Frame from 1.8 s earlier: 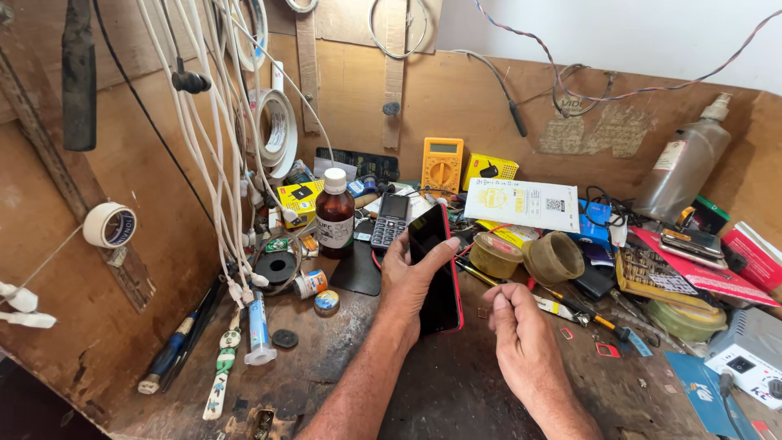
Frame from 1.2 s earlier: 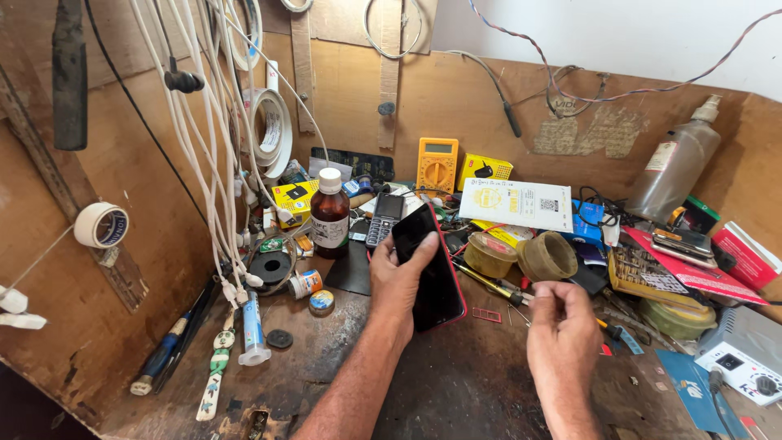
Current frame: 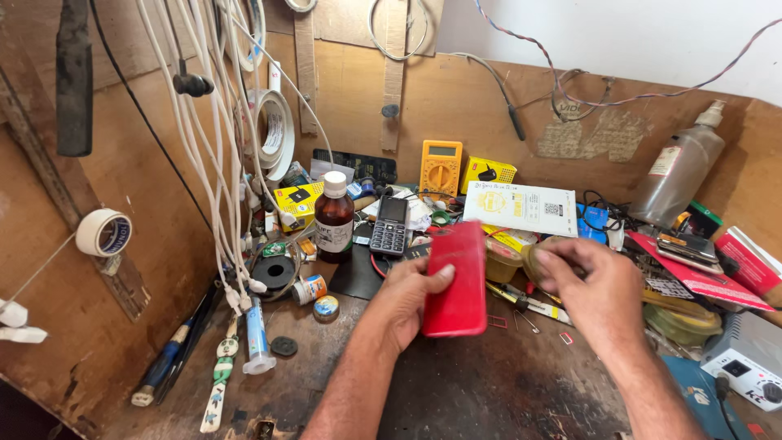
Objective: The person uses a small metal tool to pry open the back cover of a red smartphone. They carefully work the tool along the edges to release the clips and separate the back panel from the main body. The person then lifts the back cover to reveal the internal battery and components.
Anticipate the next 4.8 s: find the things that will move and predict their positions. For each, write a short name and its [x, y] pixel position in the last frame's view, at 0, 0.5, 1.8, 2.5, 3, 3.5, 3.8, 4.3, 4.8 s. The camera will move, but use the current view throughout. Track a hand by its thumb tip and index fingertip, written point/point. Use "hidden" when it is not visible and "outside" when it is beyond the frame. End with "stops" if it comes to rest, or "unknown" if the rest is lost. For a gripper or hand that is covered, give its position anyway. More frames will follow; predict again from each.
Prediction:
red smartphone: [456, 279] [446, 267] [436, 266] [423, 258] [425, 255] [433, 267] stops
flat metal pry tool with white and blue label: hidden hidden [570, 301] [497, 265] [499, 280] [554, 284] [558, 291] [581, 257] [600, 262]
left hand: [449, 271]/[452, 262] [428, 261]/[432, 243] [431, 241]/[431, 236] [389, 211]/[429, 236] [395, 198]/[421, 210] [414, 205]/[429, 221] stops
right hand: [544, 259]/[543, 252] [536, 311]/[547, 301] [582, 301]/[584, 293] [500, 270]/[495, 257] [503, 272]/[496, 273] [555, 278]/[555, 267] [552, 309]/[562, 300] [572, 273]/[573, 266] [575, 275]/[573, 273]

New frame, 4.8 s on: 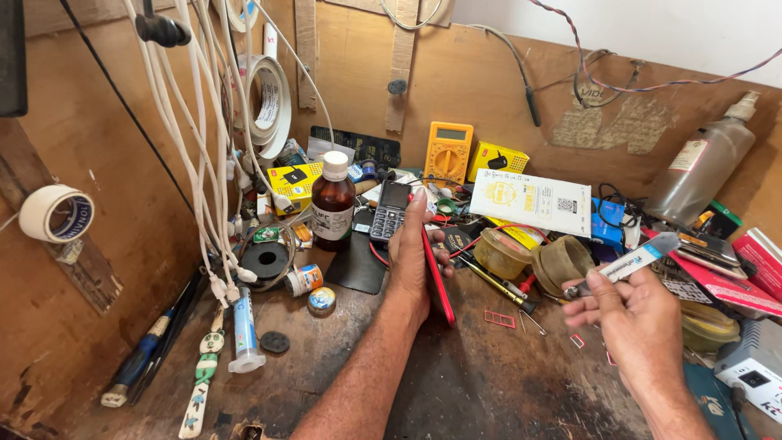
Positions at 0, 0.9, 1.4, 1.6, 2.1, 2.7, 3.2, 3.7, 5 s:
red smartphone: [436, 266] [439, 267] [467, 264] [464, 270] [450, 269] [444, 274] [449, 280] [448, 279] [453, 283]
flat metal pry tool with white and blue label: [624, 265] [623, 254] [671, 247] [649, 251] [546, 268] [461, 237] [457, 232] [450, 240] [455, 243]
left hand: [417, 196]/[434, 216] [421, 198]/[434, 219] [458, 201]/[450, 206] [439, 196]/[447, 216] [422, 195]/[435, 219] [406, 199]/[437, 216] [411, 210]/[437, 223] [410, 214]/[434, 226] [418, 218]/[426, 228]
right hand: [594, 278]/[590, 275] [604, 277]/[604, 276] [675, 275]/[652, 283] [655, 271]/[633, 274] [553, 268]/[541, 275] [448, 222]/[449, 221] [446, 217]/[446, 217] [440, 225]/[439, 220] [443, 231]/[443, 225]

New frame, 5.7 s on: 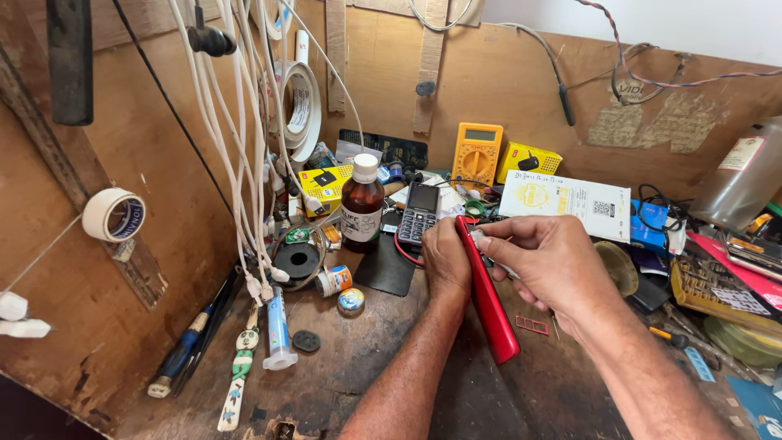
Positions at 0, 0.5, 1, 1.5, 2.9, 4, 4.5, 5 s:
flat metal pry tool with white and blue label: [501, 259] [505, 260] [509, 261] [516, 282] [508, 287] [521, 309] [539, 333] [547, 347]
right hand: [480, 239]/[479, 241] [482, 239]/[479, 239] [486, 240]/[486, 238] [501, 256]/[495, 248] [492, 275]/[499, 269] [506, 293]/[503, 289] [530, 329]/[529, 322] [536, 351]/[535, 341]

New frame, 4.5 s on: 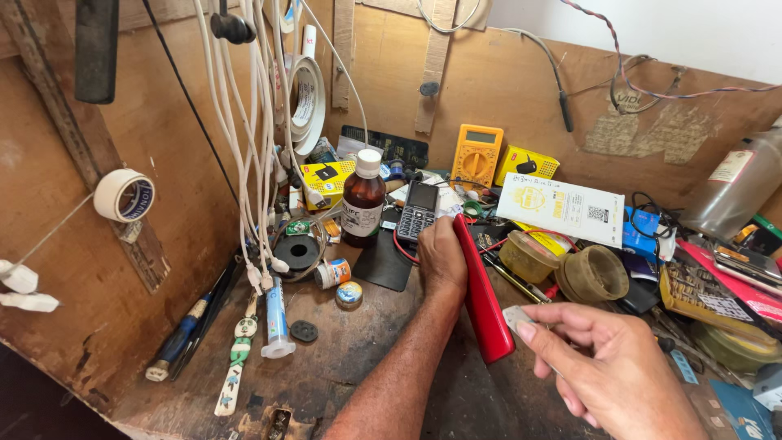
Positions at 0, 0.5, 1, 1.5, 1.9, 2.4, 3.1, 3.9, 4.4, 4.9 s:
red smartphone: [483, 291] [481, 290] [483, 289] [482, 290] [482, 287] [460, 262] [499, 223] [489, 228] [486, 265] [492, 272]
flat metal pry tool with white and blue label: [533, 334] [540, 348] [553, 363] [551, 362] [556, 357] [575, 285] [596, 206] [541, 209] [542, 238] [542, 249]
left hand: [442, 218]/[462, 236] [443, 218]/[458, 233] [441, 219]/[458, 235] [441, 219]/[456, 234] [438, 217]/[453, 233] [390, 213]/[415, 213] [444, 196]/[455, 207] [525, 235]/[478, 183] [514, 238]/[475, 204] [520, 242]/[476, 211]
right hand: [524, 329]/[524, 322] [529, 351]/[528, 342] [533, 354]/[539, 326] [533, 345]/[528, 343] [535, 350]/[540, 327] [570, 294]/[563, 330] [564, 200]/[553, 207] [520, 209]/[523, 197] [543, 232]/[529, 249] [527, 219]/[525, 225]

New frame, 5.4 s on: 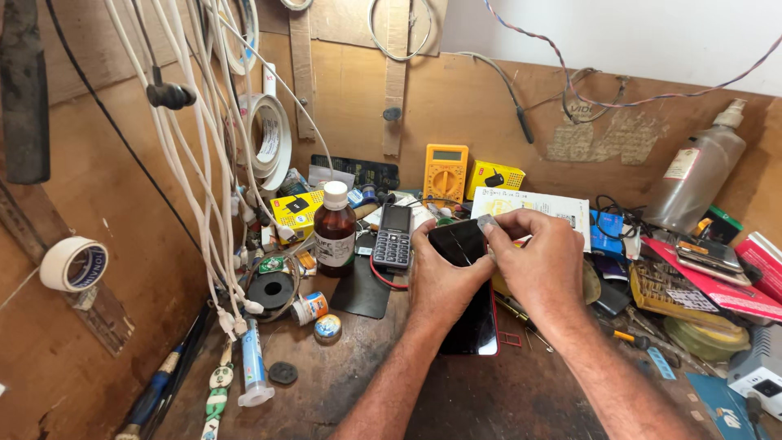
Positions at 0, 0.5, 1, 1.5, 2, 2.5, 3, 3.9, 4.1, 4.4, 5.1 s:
flat metal pry tool with white and blue label: [501, 238] [501, 240] [501, 240] [501, 239] [509, 234] [514, 228] [517, 225] [505, 222] [479, 216] [477, 205] [472, 185]
left hand: [492, 255]/[426, 221] [491, 254]/[429, 226] [494, 251]/[431, 227] [501, 247]/[434, 219] [502, 257]/[439, 219] [510, 267]/[450, 215] [502, 268]/[449, 211] [511, 270]/[451, 210] [508, 269]/[454, 206] [504, 272]/[447, 200] [510, 271]/[473, 234]
right hand: [487, 220]/[495, 219] [490, 230]/[494, 232] [492, 233]/[499, 231] [493, 234]/[501, 232] [498, 232]/[501, 241] [510, 235]/[513, 223] [510, 232]/[507, 216] [507, 231]/[492, 219] [495, 228]/[483, 221] [472, 221]/[478, 220] [443, 224]/[449, 223]

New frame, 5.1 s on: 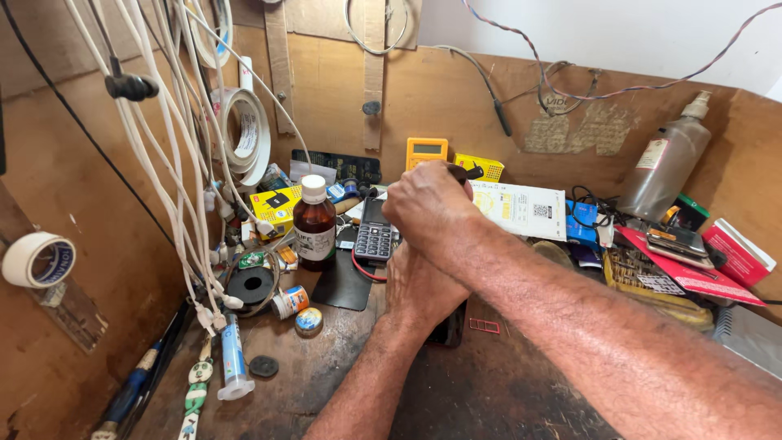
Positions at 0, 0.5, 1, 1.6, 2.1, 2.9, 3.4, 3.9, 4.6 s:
red smartphone: [447, 287] [455, 277] [458, 253] [460, 243] [449, 252] [450, 259] [451, 262] [444, 269] [437, 275]
flat metal pry tool with white and blue label: [450, 178] [499, 186] [540, 270] [550, 279] [527, 276] [533, 277] [530, 289] [526, 283] [518, 267]
left hand: [487, 261]/[452, 226] [488, 262]/[433, 199] [476, 267]/[438, 173] [468, 267]/[448, 197] [467, 283]/[465, 218] [466, 295]/[478, 232] [471, 294]/[484, 233] [461, 301]/[485, 243] [453, 302]/[478, 260]
right hand: [422, 217]/[428, 216] [486, 189]/[492, 187] [491, 250]/[494, 251] [507, 253]/[502, 254] [529, 270]/[510, 265] [517, 269]/[523, 253] [512, 270]/[521, 260] [512, 266]/[520, 264] [512, 273]/[517, 270]

